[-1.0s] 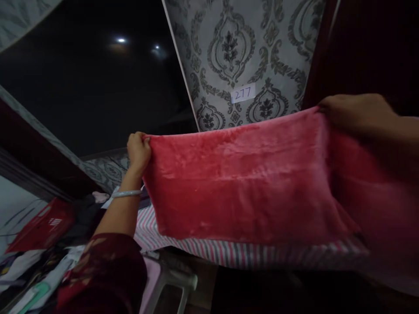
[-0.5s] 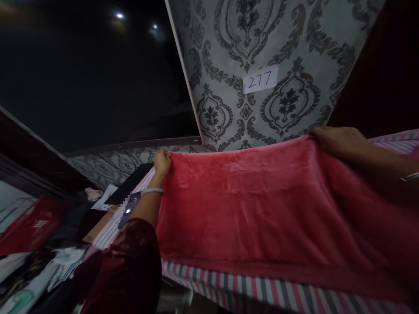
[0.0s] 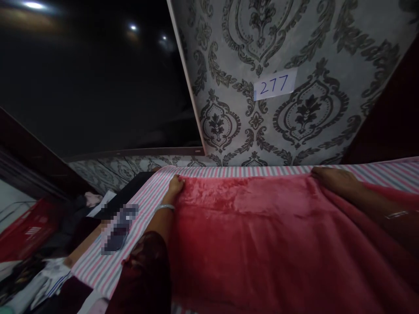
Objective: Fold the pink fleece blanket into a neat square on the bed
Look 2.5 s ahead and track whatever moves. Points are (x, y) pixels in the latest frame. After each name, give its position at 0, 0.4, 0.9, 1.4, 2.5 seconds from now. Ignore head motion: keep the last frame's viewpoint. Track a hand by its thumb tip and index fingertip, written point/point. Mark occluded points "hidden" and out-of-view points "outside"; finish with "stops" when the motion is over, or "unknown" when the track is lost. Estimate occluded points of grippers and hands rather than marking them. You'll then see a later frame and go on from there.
pink fleece blanket: (327, 244) (361, 248) (383, 275) (395, 282) (353, 264)
left hand: (183, 180)/(182, 177) (167, 219)/(165, 216) (159, 251)/(155, 257) (160, 252)/(154, 252) (189, 218)/(191, 211)

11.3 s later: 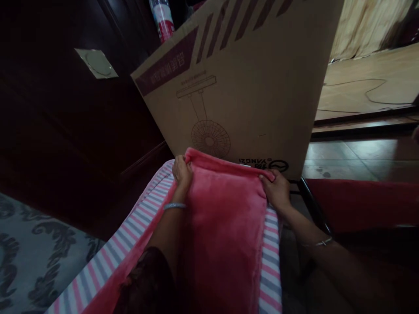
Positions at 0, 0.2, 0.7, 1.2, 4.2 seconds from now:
pink fleece blanket: (206, 283) (207, 282) (209, 279) (204, 284) outside
left hand: (189, 166)/(188, 161) (193, 174)/(192, 177) (188, 169)/(189, 166) (197, 176)/(192, 168) unknown

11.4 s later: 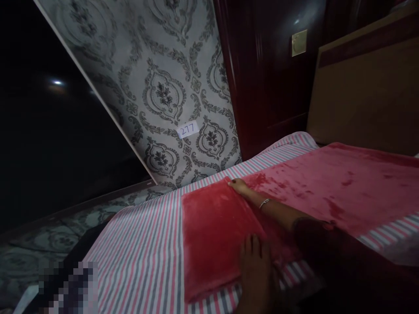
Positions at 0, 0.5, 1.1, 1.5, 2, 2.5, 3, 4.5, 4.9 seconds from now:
pink fleece blanket: (291, 196) (289, 200) (286, 200) (281, 203) (283, 203) (282, 206) (291, 207) (294, 206) (293, 204)
left hand: (264, 257)/(263, 239) (278, 274)/(272, 243) (203, 201)/(197, 194) (207, 206)/(199, 199) (207, 205)/(199, 197) (213, 244)/(206, 225) (212, 241)/(206, 223) (254, 262)/(247, 248) (234, 256)/(238, 252)
right hand: (228, 182)/(228, 182) (230, 186)/(232, 177) (216, 191)/(214, 181) (221, 194)/(222, 186) (224, 193)/(223, 185) (234, 233)/(227, 213) (258, 227)/(252, 212) (271, 243)/(265, 235) (278, 241)/(271, 243)

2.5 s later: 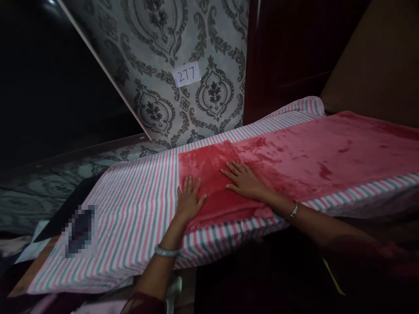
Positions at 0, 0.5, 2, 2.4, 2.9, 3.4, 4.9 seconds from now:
pink fleece blanket: (275, 166) (283, 166) (289, 163) (288, 162) (288, 164) (287, 164) (272, 165)
left hand: (205, 194)/(199, 179) (204, 192)/(199, 178) (241, 207)/(237, 197) (223, 203)/(227, 200) (245, 208)/(248, 197) (254, 209)/(257, 200) (213, 208)/(208, 192)
right hand: (225, 187)/(221, 171) (248, 182)/(244, 170) (260, 193)/(255, 188) (265, 192)/(259, 194) (268, 200)/(264, 197) (272, 195)/(267, 198) (222, 173)/(223, 161)

